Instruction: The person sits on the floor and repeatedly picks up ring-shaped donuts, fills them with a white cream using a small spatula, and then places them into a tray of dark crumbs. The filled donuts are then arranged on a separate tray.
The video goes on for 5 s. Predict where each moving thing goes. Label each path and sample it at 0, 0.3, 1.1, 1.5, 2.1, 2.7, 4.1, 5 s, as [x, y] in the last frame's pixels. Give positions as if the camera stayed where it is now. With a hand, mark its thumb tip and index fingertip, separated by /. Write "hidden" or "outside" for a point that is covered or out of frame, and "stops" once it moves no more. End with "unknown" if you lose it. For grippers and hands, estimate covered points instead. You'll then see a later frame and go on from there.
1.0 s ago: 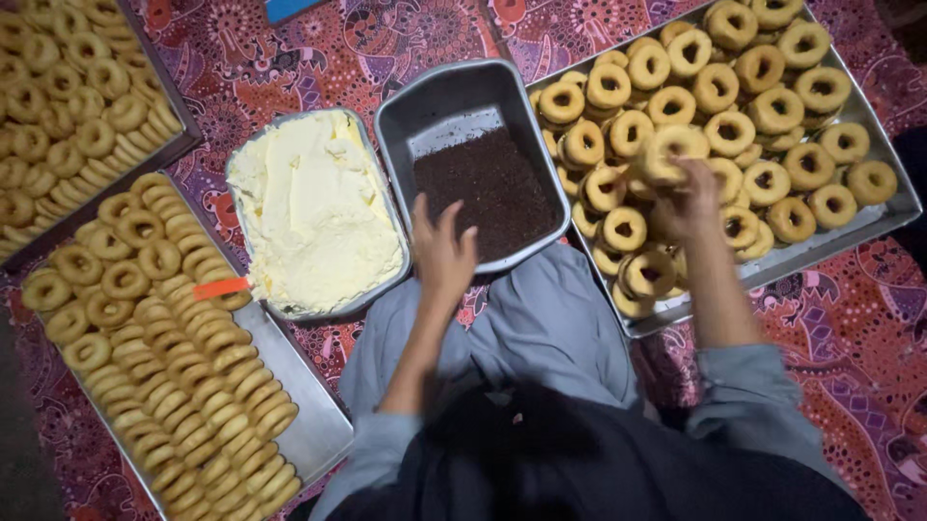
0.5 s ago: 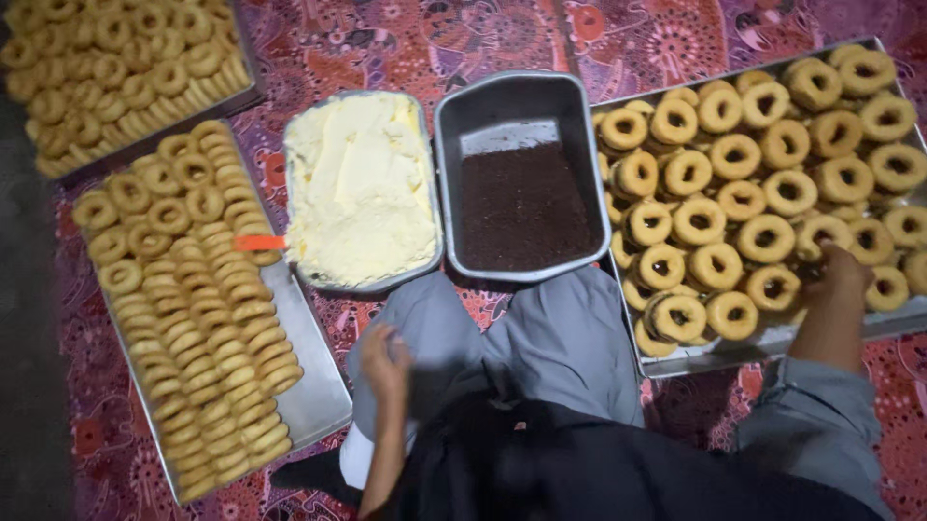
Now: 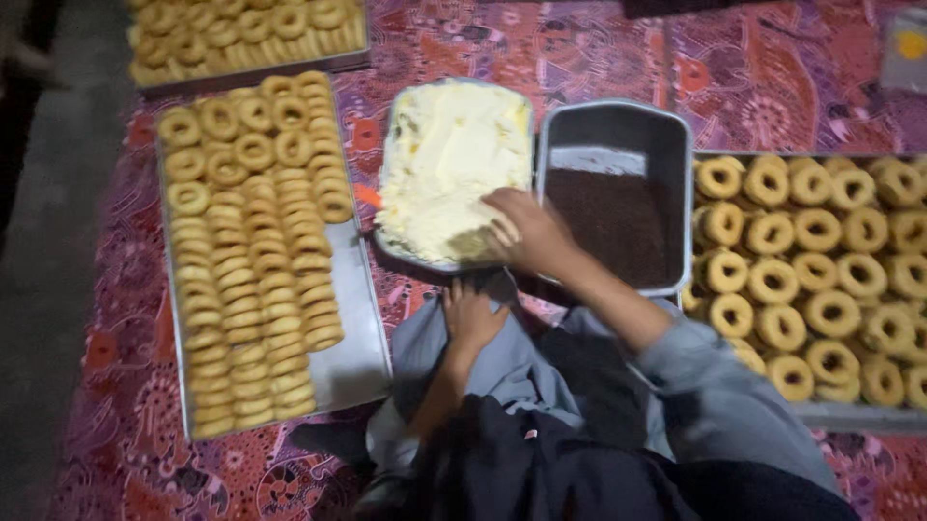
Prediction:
orange-handled spatula: [369, 197] [399, 193] [466, 89] [487, 88] [484, 169] [506, 230] [426, 170] [402, 166]
golden ring donut: [324, 339] [324, 339] [324, 339] [324, 339] [324, 339] [324, 339] hidden [412, 302]
golden ring donut: [322, 324] [322, 324] [322, 324] [322, 324] [322, 324] [322, 324] hidden [424, 321]
left hand: [509, 304]/[491, 277] [509, 295]/[480, 272] [502, 296]/[472, 279] [499, 290]/[470, 276] [501, 286]/[473, 276] [503, 283]/[474, 273] [337, 327]/[308, 304] [397, 316]/[388, 304]
right hand: [507, 239]/[493, 217] [395, 232]/[391, 211] [503, 85]/[498, 80] [508, 95]/[508, 91] [501, 166]/[501, 160] [539, 250]/[522, 233] [421, 154]/[414, 130] [411, 353]/[411, 305]

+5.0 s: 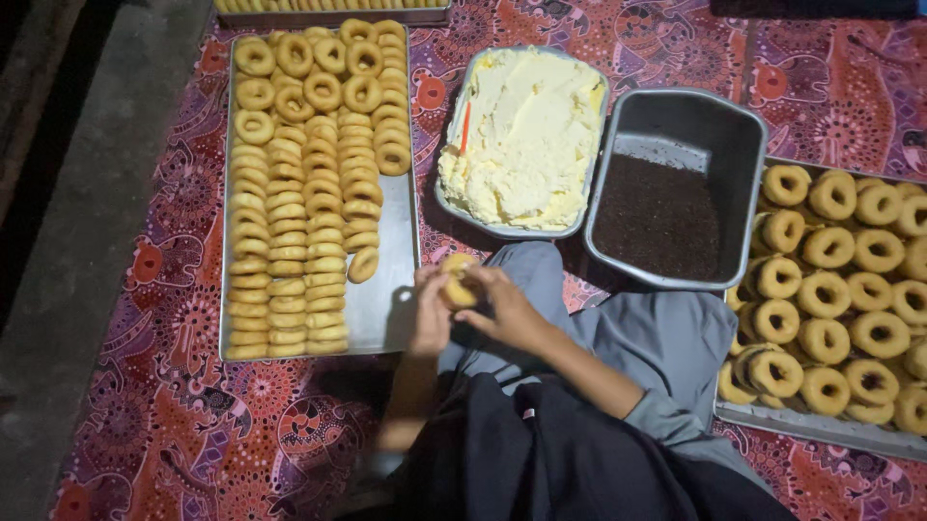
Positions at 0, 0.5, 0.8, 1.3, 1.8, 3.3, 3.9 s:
golden ring donut: [459, 269] [500, 287] [510, 283] [492, 264] [482, 246] [678, 203] [906, 384]
golden ring donut: [462, 292] [543, 323] [569, 307] [500, 253] [493, 240] [668, 205] [917, 380]
left hand: [448, 280]/[439, 267] [466, 265]/[516, 254] [479, 259]/[525, 250] [467, 246]/[499, 235] [460, 235]/[487, 228] [646, 204]/[658, 197] [620, 208]/[623, 192]
right hand: [463, 315]/[472, 267] [556, 353]/[557, 280] [560, 340]/[544, 300] [512, 278]/[515, 251] [506, 235]/[507, 219] [703, 212]/[714, 195] outside

